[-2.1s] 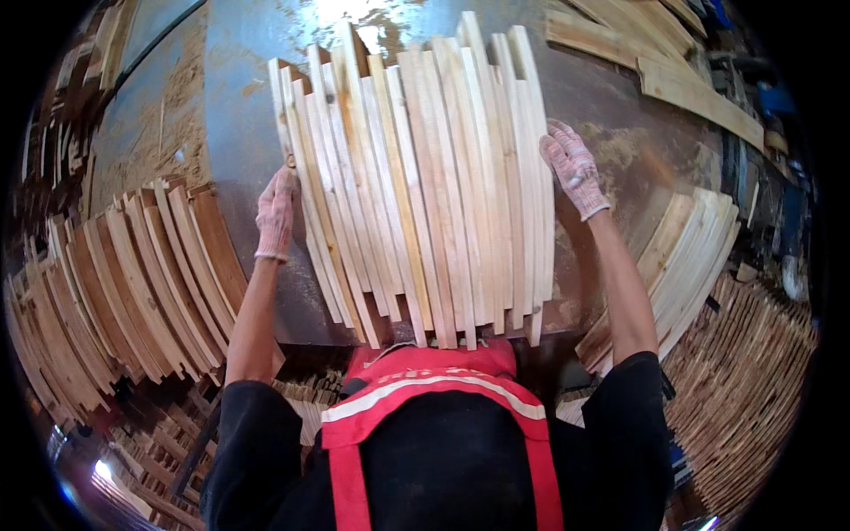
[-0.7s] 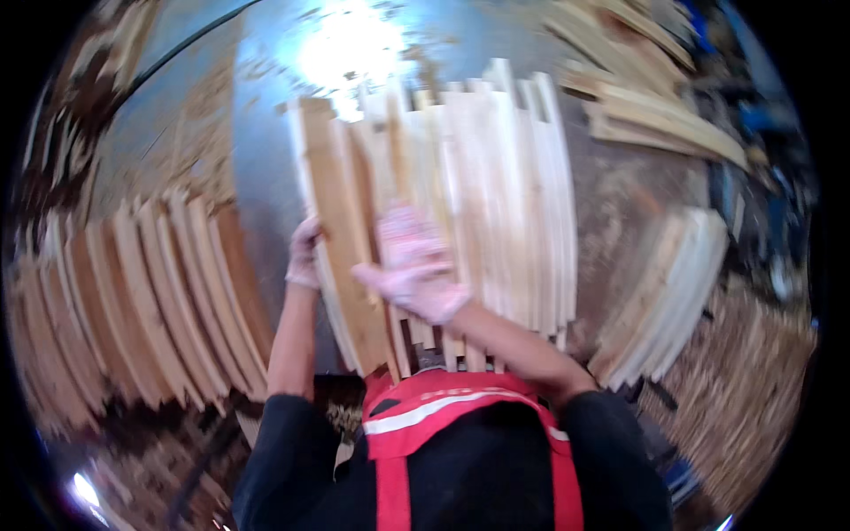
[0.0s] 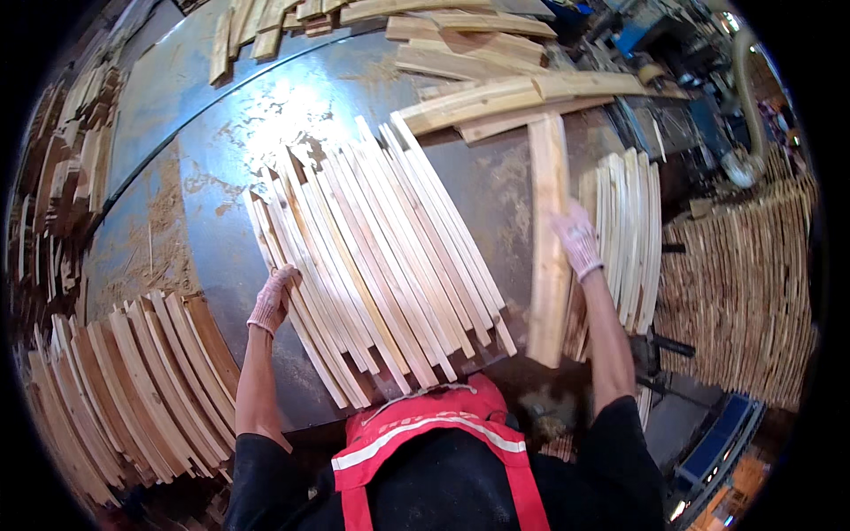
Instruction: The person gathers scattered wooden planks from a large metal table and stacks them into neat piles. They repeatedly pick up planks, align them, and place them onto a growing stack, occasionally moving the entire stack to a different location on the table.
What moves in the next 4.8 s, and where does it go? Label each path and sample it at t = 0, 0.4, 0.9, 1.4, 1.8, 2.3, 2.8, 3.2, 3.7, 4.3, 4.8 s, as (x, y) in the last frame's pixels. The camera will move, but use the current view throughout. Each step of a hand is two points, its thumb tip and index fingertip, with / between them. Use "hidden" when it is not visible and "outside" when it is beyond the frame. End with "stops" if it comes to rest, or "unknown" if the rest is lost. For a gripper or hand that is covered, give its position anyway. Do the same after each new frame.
large bundle of pale planks: (379, 265) (372, 265) (358, 270) (252, 218) (342, 331) (367, 330) (364, 289) stops
knotty tan plank: (549, 239) (553, 239) (553, 239) (553, 239) (553, 239) (553, 239) (553, 239) (561, 256) hidden hidden hidden
brown wooden plank: hidden hidden (224, 299) (224, 299) (224, 299) (224, 299) (224, 299) (224, 299) (152, 156) (140, 195) (174, 144)
pale knotty plank: hidden hidden hidden hidden (533, 100) (533, 100) (533, 100) (533, 100) (533, 100) (533, 100) (242, 104)
wide pale plank: hidden hidden hidden hidden hidden hidden (555, 92) (555, 92) (555, 92) (412, 72) (445, 98)
left hand: (288, 267)/(295, 275) (259, 272)/(277, 269) (247, 282)/(276, 269) (141, 337)/(151, 302) (234, 342)/(251, 320) (226, 341)/(247, 327) (278, 309)/(277, 299) (243, 260)/(221, 259) (196, 195)/(183, 201) (173, 214)/(167, 194) (174, 187)/(167, 152)
right hand: (551, 219)/(552, 209) (500, 212)/(507, 195) (427, 205)/(421, 203) (409, 199)/(383, 132) (483, 305)/(458, 261) (447, 274)/(438, 245) (477, 282)/(472, 248) (554, 293)/(575, 282) (522, 198)/(534, 173) (368, 86)/(368, 61) (295, 114)/(293, 100)

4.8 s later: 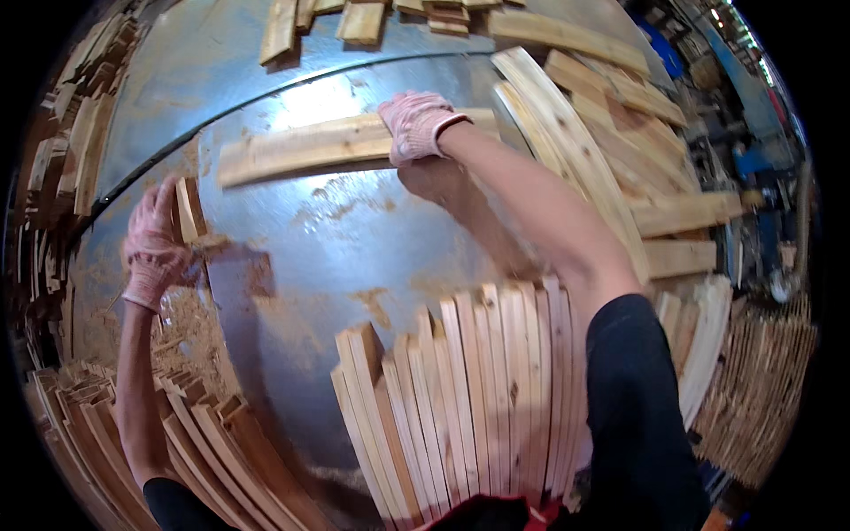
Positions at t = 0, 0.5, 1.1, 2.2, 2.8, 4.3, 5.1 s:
large bundle of pale planks: (465, 405) (465, 405) (469, 419) (415, 441) (370, 512) (505, 512) (501, 516)
brown wooden plank: (190, 212) outside (292, 490) hidden hidden hidden hidden
pale knotty plank: (352, 142) (586, 346) (577, 392) hidden hidden hidden hidden
left hand: (188, 238)/(176, 180) (220, 449)/(225, 361) (325, 441)/(325, 426) (340, 494)/(354, 467) outside (559, 504)/(550, 496) (514, 519)/(521, 522)
right hand: (407, 153)/(400, 124) (599, 413)/(591, 381) (579, 371)/(571, 354) (495, 359)/(509, 358) (370, 464)/(371, 457) (469, 527)/(460, 520) (472, 518)/(460, 516)

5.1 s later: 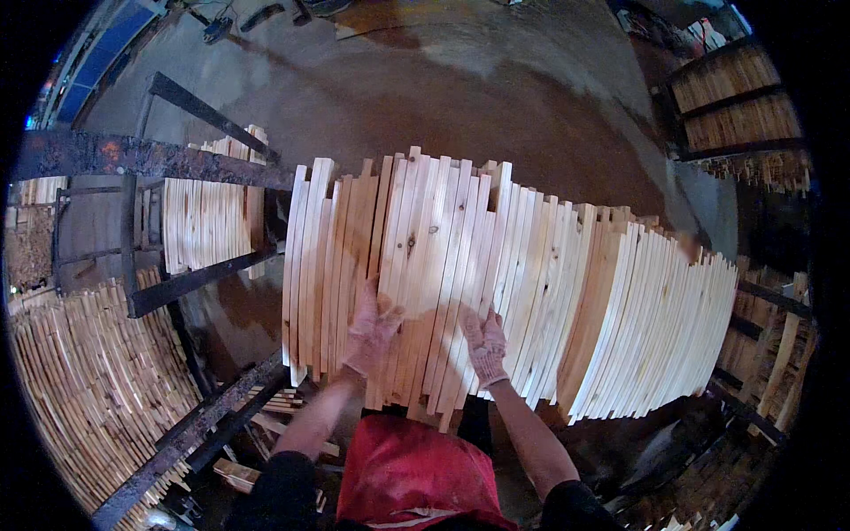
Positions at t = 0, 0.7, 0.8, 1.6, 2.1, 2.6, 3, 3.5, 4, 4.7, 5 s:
large bundle of pale planks: (405, 279) (442, 282) (443, 288) (405, 273) (411, 280) (413, 280) (409, 282) (407, 271) (411, 265) (408, 255) (457, 268)
light tan plank: hidden hidden (496, 273) (460, 282) (407, 322) (386, 315) (370, 320) (356, 303) hidden hidden hidden
left hand: (386, 310)/(361, 274) (514, 341)/(492, 298) (509, 338)/(490, 297) (447, 297)/(442, 266) (392, 170)/(394, 148) (381, 171)/(406, 155) (385, 167)/(401, 149) (388, 196)/(375, 162) (369, 226)/(348, 197) (367, 241)/(348, 219) (463, 284)/(456, 264)
right hand: (470, 316)/(487, 301) (554, 350)/(586, 334) (566, 333)/(601, 318) (429, 340)/(478, 304) (395, 402)/(417, 351) (368, 381)/(391, 336) (345, 362)/(376, 336) (345, 296)/(365, 281) (396, 402)/(412, 383) (516, 427)/(504, 413) (544, 383)/(529, 373)

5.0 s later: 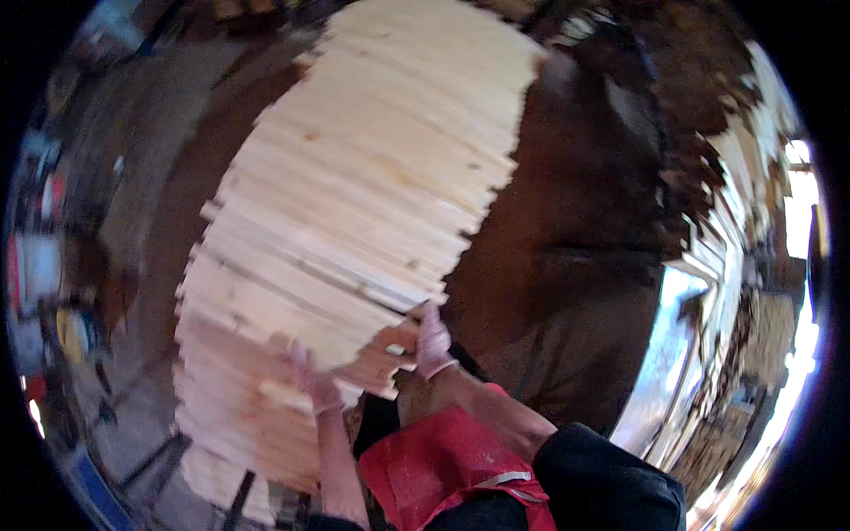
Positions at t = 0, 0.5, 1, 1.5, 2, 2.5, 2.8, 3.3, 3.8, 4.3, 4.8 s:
large bundle of pale planks: (286, 345) (234, 316) hidden hidden hidden hidden hidden hidden hidden hidden hidden
small bundle of planks: hidden hidden (711, 295) (708, 294) (718, 320) (700, 352) (684, 362) (701, 379) (652, 400) (692, 372) (662, 352)
pale flat plank: hidden hidden (710, 307) (710, 307) (725, 355) (696, 422) (701, 418) (701, 418) (701, 418) (704, 412) (698, 383)
plank with dark knots: hidden hidden (675, 365) (675, 365) (675, 365) (675, 365) (650, 397) (674, 400) (668, 404) (660, 408) (630, 358)
left hand: (296, 348)/(286, 340) (264, 341)/(249, 327) (476, 325)/(466, 313) (675, 277)/(671, 265) (692, 314)/(687, 306) (679, 353)/(693, 325) (655, 375)/(670, 340) (686, 380)/(681, 372) (632, 410)/(640, 389) (681, 380)/(681, 370) (655, 368)/(657, 350)
right hand: (421, 303)/(408, 312) (355, 319)/(366, 319) (581, 383)/(569, 378) (674, 340)/(663, 337) (692, 397)/(689, 393) (667, 421)/(660, 435) (638, 443)/(640, 454) (654, 432)/(662, 442) (647, 433)/(659, 437) (665, 425)/(654, 417) (640, 386)/(632, 390)

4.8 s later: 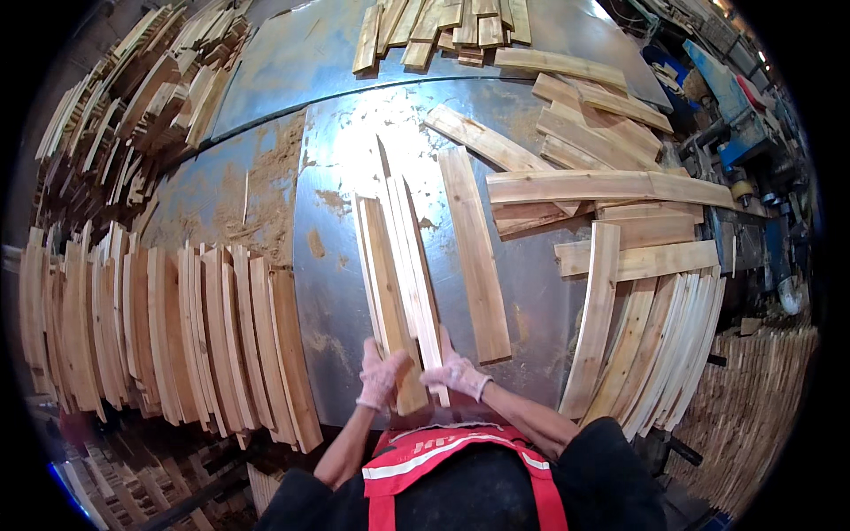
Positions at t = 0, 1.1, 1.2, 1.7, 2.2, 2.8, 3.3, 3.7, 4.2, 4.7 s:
small bundle of planks: (389, 303) (343, 335) (337, 332) (349, 329) (367, 321) (374, 329) (345, 334) (404, 333) (418, 307) (418, 307)
reddish tan plank: (474, 252) (376, 290) (372, 287) (388, 314) (403, 296) (427, 308) (427, 308) hidden hidden hidden
smooth tan plank: (592, 316) (592, 316) (592, 316) (592, 316) (592, 316) (569, 311) (466, 305) (434, 320) hidden hidden
long tan plank: hidden hidden hidden hidden hidden (381, 280) (381, 280) (390, 245) (371, 207) (371, 207)
golden brown plank: hidden hidden hidden hidden hidden hidden (587, 172) (587, 172) (513, 178) (472, 257)
whitish knotty plank: hidden hidden hidden hidden (585, 179) (585, 179) (585, 179) (585, 179) (422, 72) (403, 74)
left hand: (402, 357)/(384, 347) (302, 278)/(289, 275) (296, 281)/(287, 277) (339, 283)/(328, 281) (358, 297)/(355, 286) (300, 313)/(295, 281) (335, 293)/(310, 289) (397, 328)/(375, 307) (399, 172)/(364, 149) (354, 132)/(355, 142)
right hand: (424, 381)/(447, 326) (396, 311)/(406, 324) (394, 305)/(401, 318) (402, 340)/(415, 340) (413, 383)/(423, 378) (544, 352)/(589, 331) (438, 333)/(462, 307) (422, 363)/(451, 338) (506, 201)/(517, 159) (463, 292)/(501, 268)

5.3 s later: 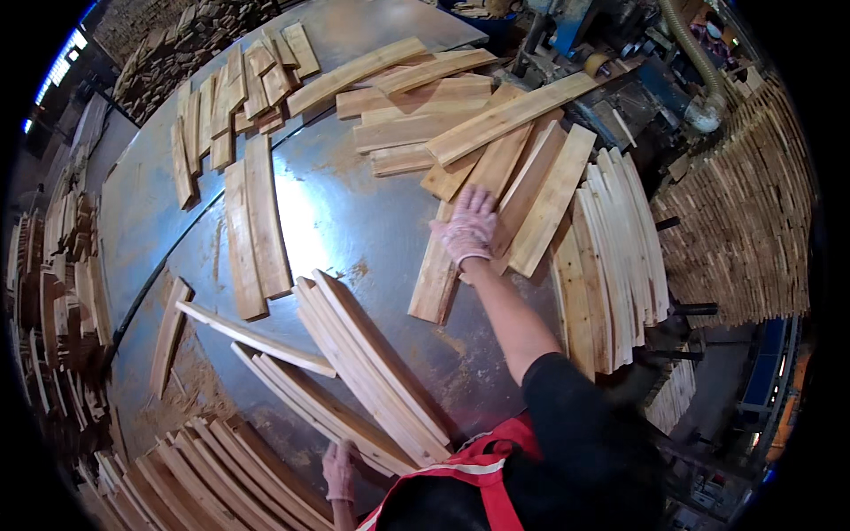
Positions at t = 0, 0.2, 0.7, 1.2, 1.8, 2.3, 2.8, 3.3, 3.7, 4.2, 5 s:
small bundle of planks: (352, 385) (352, 385) (352, 385) (352, 385) (372, 393) (354, 388) (361, 380) (343, 394) (343, 394) (343, 394) (355, 398)
long tan plank: (252, 340) (252, 340) (251, 331) (220, 400) hidden hidden hidden hidden hidden hidden hidden
orange-grained plank: (498, 166) (499, 187) (511, 247) (506, 258) (499, 276) (406, 272) (303, 402) hidden hidden hidden hidden
long pale plank: (511, 117) (511, 117) (511, 117) (511, 117) (511, 117) (511, 117) (511, 117) (367, 165) (300, 154) (288, 428) (300, 414)
yellowish plank: hidden hidden hidden hidden (542, 115) (542, 115) (542, 115) (380, 200) (381, 304) (384, 376) hidden
left hand: (341, 439)/(342, 436) (273, 380)/(255, 377) (224, 318)/(229, 320) (188, 381)/(191, 374) (309, 360)/(286, 343) (401, 311)/(391, 298) (330, 439)/(318, 426) (305, 250)/(299, 214) (230, 298)/(218, 258) (340, 456)/(320, 445) (318, 425)/(294, 432)
right hand: (437, 223)/(474, 184) (460, 233)/(490, 194) (493, 360)/(507, 323) (495, 316)/(525, 285) (539, 299)/(484, 286) (456, 332)/(452, 330) (407, 396)/(422, 394) (398, 198)/(386, 181) (395, 349)/(414, 323) (424, 285)/(449, 245) (418, 425)/(416, 395)

